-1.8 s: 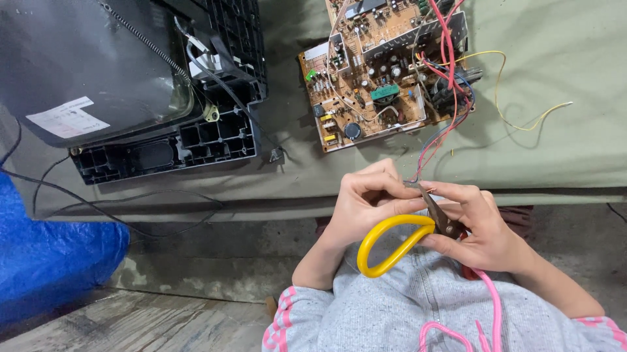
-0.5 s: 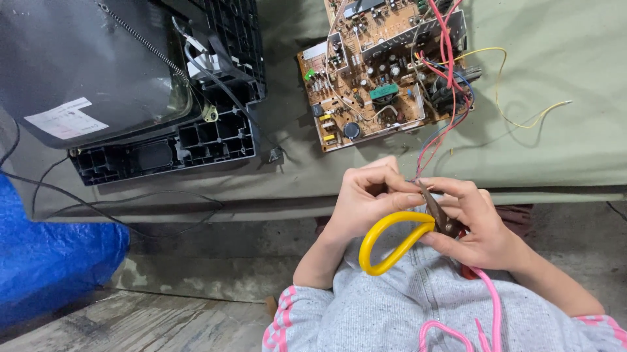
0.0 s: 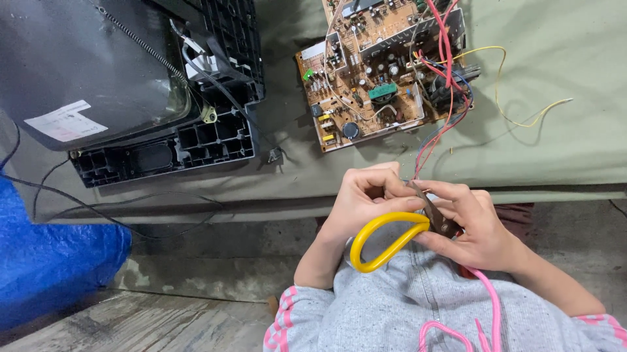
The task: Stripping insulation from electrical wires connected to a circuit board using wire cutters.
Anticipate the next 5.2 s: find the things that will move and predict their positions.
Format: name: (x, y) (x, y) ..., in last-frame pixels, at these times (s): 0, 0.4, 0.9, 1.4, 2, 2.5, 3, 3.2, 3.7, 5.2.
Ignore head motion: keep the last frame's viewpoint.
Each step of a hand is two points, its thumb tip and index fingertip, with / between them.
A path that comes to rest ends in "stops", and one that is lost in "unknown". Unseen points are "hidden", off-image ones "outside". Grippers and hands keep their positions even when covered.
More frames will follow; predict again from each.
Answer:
scissors with yellow and red handles: (433, 224) (432, 226) (434, 228) (451, 225) (462, 224) (447, 230) (460, 227) (448, 229) (448, 235) (472, 215)
thin orange wire: (431, 150) (428, 150) (431, 150) (444, 148) (438, 148) (432, 146) (425, 147) (420, 147) (417, 150) (434, 147)
left hand: (421, 204)/(410, 204) (422, 207)/(400, 213) (424, 209)/(382, 210) (418, 195)/(420, 191) (412, 189)/(406, 195) (407, 194)/(400, 199) (396, 189)/(389, 196) (397, 197)/(393, 196) (393, 197)/(392, 200) (406, 193)/(404, 189)
right hand: (420, 237)/(422, 184) (420, 241)/(422, 189) (421, 243)/(421, 193) (443, 233)/(441, 177) (434, 224)/(429, 166) (439, 225)/(438, 169) (449, 244)/(426, 170) (446, 247)/(417, 176) (457, 241)/(412, 183) (479, 207)/(415, 177)

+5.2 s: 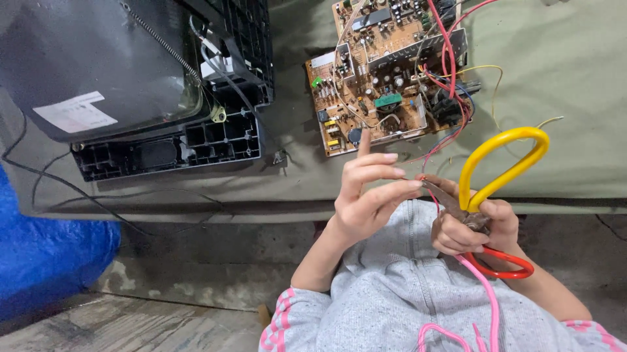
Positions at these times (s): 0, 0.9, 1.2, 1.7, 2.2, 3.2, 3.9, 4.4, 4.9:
scissors with yellow and red handles: (474, 214) (463, 237) (465, 233) (467, 229) (477, 239) (469, 240) stops
thin orange wire: (443, 146) (425, 162) stops
left hand: (415, 189)/(414, 183) (411, 205)/(410, 210) (407, 207)/(408, 216) (419, 209)/(411, 209) (413, 206)/(412, 209) (415, 209)/(414, 208) (411, 206)/(415, 210) (418, 207)/(416, 215) (413, 205)/(417, 215)
right hand: (481, 206)/(420, 177) (473, 232)/(405, 199) (474, 225)/(406, 204) (477, 218)/(409, 202) (493, 234)/(411, 203) (486, 233)/(407, 203) (472, 234)/(410, 204) (478, 246)/(412, 201) (478, 235)/(410, 205)

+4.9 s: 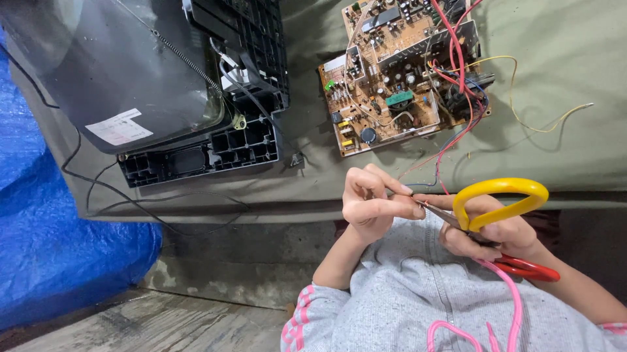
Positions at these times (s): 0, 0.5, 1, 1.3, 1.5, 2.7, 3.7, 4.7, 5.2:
scissors with yellow and red handles: (470, 231) (474, 230) (481, 217) (466, 228) (464, 232) (448, 233) (472, 209) (451, 222) (477, 215)
thin orange wire: (428, 159) (428, 159) (452, 144) (457, 142) (465, 146) (471, 152) (455, 154) (454, 149) (454, 148)
left hand: (414, 199)/(418, 209) (409, 200)/(416, 207) (441, 200)/(445, 183) (439, 211)/(408, 204) (433, 244)/(404, 210) (423, 236)/(402, 223) (399, 178)/(417, 201) (413, 190)/(411, 209) (414, 185)/(410, 209)
right hand: (481, 228)/(416, 200) (485, 225)/(415, 200) (489, 220)/(434, 180) (463, 225)/(438, 182) (457, 240)/(435, 184) (430, 231)/(434, 194) (466, 206)/(475, 150) (438, 233)/(433, 179) (464, 220)/(441, 177)

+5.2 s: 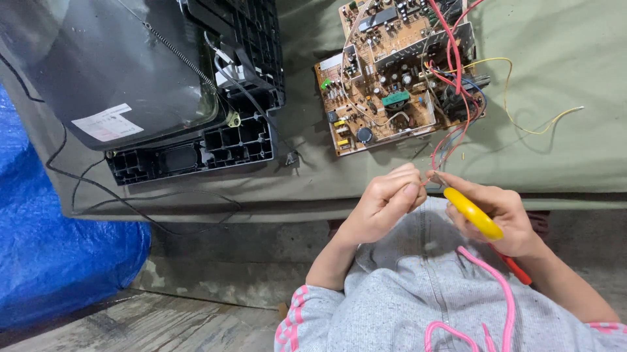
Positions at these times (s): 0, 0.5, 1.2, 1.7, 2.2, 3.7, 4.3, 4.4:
scissors with yellow and red handles: (473, 214) (462, 229) (454, 227) (537, 191) (479, 218) (488, 230) (453, 229) (453, 228)
thin orange wire: (454, 148) (447, 144) (446, 151) (427, 156) (416, 145) (449, 145) stops
left hand: (414, 184)/(409, 209) (401, 174)/(381, 197) (404, 181)/(383, 197) (389, 173)/(400, 196) (417, 176)/(424, 168) (407, 180)/(416, 206) (415, 205)/(423, 210) (413, 223)/(422, 214)
right hand: (461, 220)/(438, 176) (454, 235)/(433, 168) (451, 236)/(427, 181) (541, 192)/(497, 151) (488, 231)/(430, 163) (476, 226)/(440, 166) (440, 241)/(430, 180) (440, 240)/(432, 181)

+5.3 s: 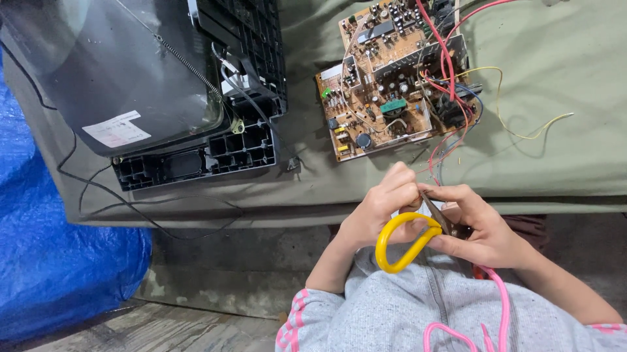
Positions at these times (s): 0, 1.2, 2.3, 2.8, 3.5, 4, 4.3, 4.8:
scissors with yellow and red handles: (444, 229) (442, 228) (443, 227) (443, 227) (442, 221) (446, 219) (456, 225) (454, 224)
thin orange wire: (447, 154) (452, 155) (454, 155) (452, 154) (425, 152) (425, 157) (425, 154) (440, 147)
left hand: (422, 221)/(406, 213) (419, 219)/(408, 214) (421, 218)/(408, 213) (421, 218)/(410, 214) (423, 210)/(421, 194) (425, 213)/(423, 197) (409, 200)/(427, 178) (416, 189)/(425, 189)
right hand: (434, 241)/(429, 195) (434, 240)/(431, 198) (433, 239)/(431, 197) (433, 239)/(431, 196) (426, 231)/(437, 183) (437, 231)/(445, 219) (451, 235)/(453, 239) (452, 234)/(434, 178)

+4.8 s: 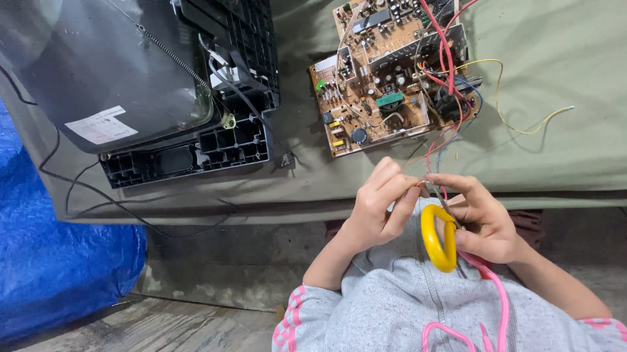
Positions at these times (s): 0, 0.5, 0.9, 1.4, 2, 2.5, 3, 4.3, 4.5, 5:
scissors with yellow and red handles: (453, 225) (474, 219) (484, 219) (476, 225) (480, 205) (442, 220) (446, 219) (454, 234) (450, 230) (450, 229)
thin orange wire: (440, 147) (454, 151) (452, 148) (448, 149) (456, 152) (444, 150) (446, 149) (447, 154) stops
left hand: (414, 191)/(423, 190) (414, 188)/(417, 213) (424, 192)/(421, 193) (413, 186)/(406, 195) (418, 188)/(412, 189) (419, 177)/(419, 177) (422, 191)/(424, 184) (423, 192)/(423, 186) (424, 196)/(425, 189) (427, 202)/(426, 192)
right hand: (451, 236)/(433, 177) (486, 219)/(428, 194) (501, 212)/(440, 194) (466, 233)/(426, 182) (486, 194)/(429, 181) (432, 231)/(439, 170) (436, 230)/(439, 180) (442, 246)/(442, 186) (437, 242)/(436, 187) (438, 240)/(438, 191)

